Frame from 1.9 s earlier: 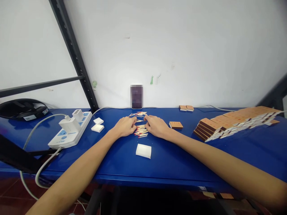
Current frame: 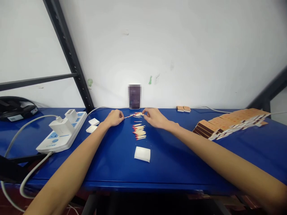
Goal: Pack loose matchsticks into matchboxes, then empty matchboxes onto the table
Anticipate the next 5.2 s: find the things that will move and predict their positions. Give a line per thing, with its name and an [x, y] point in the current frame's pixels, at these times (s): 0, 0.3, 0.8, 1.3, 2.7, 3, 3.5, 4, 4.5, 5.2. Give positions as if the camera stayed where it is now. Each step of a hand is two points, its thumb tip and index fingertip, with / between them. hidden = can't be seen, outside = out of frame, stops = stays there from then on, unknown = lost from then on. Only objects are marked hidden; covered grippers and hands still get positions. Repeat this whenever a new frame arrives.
red-tipped matchstick: [127, 117] [131, 124] hidden hidden hidden hidden hidden hidden hidden hidden
red-tipped matchstick: hidden hidden hidden [129, 119] [124, 120] [124, 121] [122, 121] [123, 123] hidden hidden
left hand: [122, 119]/[123, 120] [126, 124]/[127, 126] [131, 120]/[134, 118] [127, 119]/[129, 120] [119, 120]/[126, 119] [121, 123]/[124, 125] [118, 120]/[124, 122] [123, 123]/[123, 124] [129, 117]/[127, 118] [138, 113]/[137, 117]
right hand: [145, 116]/[142, 115] [147, 129]/[148, 132] [146, 135]/[145, 136] [147, 133]/[146, 135] [148, 134]/[145, 135] [148, 134]/[145, 135] [147, 136]/[145, 136] [146, 136]/[145, 137] [146, 138]/[145, 136] [143, 135]/[143, 137]

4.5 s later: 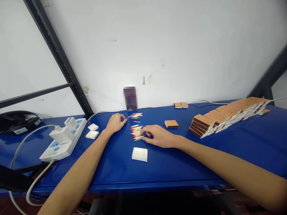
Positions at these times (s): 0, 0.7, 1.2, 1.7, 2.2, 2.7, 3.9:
left hand: [127, 119]/[125, 120] [132, 115]/[133, 118] [130, 122]/[126, 130] [131, 136]/[129, 140] [132, 136]/[132, 137] [131, 137]/[133, 138] [131, 133]/[135, 134]

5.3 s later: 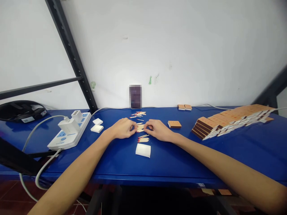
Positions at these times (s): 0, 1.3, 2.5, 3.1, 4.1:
bunch of red-tipped matchsticks: [141, 130] [143, 137] stops

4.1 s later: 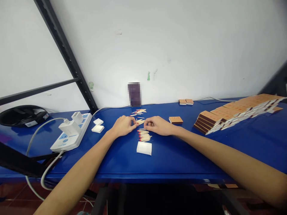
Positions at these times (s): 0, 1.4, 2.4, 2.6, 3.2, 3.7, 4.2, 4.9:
left hand: [139, 124]/[135, 126] [139, 129]/[138, 130] [136, 125]/[137, 125] [136, 125]/[137, 126] [134, 124]/[136, 124] stops
right hand: [146, 127]/[146, 130] [145, 123]/[144, 124] [144, 125]/[144, 126] [145, 125]/[144, 126] [144, 122]/[142, 123] [144, 123]/[142, 124] [144, 125]/[144, 127] [144, 123]/[143, 125]

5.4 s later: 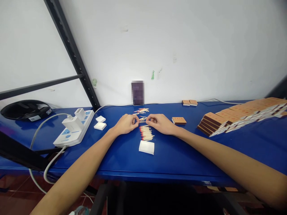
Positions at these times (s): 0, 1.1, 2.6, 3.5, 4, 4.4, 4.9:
left hand: [138, 123]/[138, 124] [138, 124]/[139, 125] [135, 121]/[136, 121] [133, 120]/[135, 117] [135, 120]/[135, 117] [138, 120]/[138, 121] [143, 124]/[145, 126]
right hand: [147, 122]/[147, 124] [146, 120]/[144, 121] [145, 120]/[145, 122] [145, 119]/[145, 120] [147, 122]/[146, 124] [146, 126]/[144, 123] [150, 141]/[142, 121]

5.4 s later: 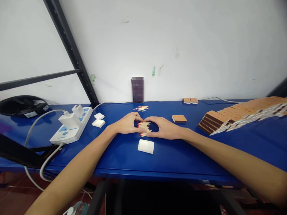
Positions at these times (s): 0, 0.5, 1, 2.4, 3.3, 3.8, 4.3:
left hand: [147, 130]/[146, 125] [145, 136]/[145, 124] [142, 132]/[142, 127] [139, 131]/[142, 129] [139, 132]/[139, 129] [139, 133]/[139, 130] [140, 133]/[139, 132]
right hand: [147, 136]/[142, 122] [147, 133]/[143, 123] [146, 132]/[142, 126] [146, 130]/[141, 128] stops

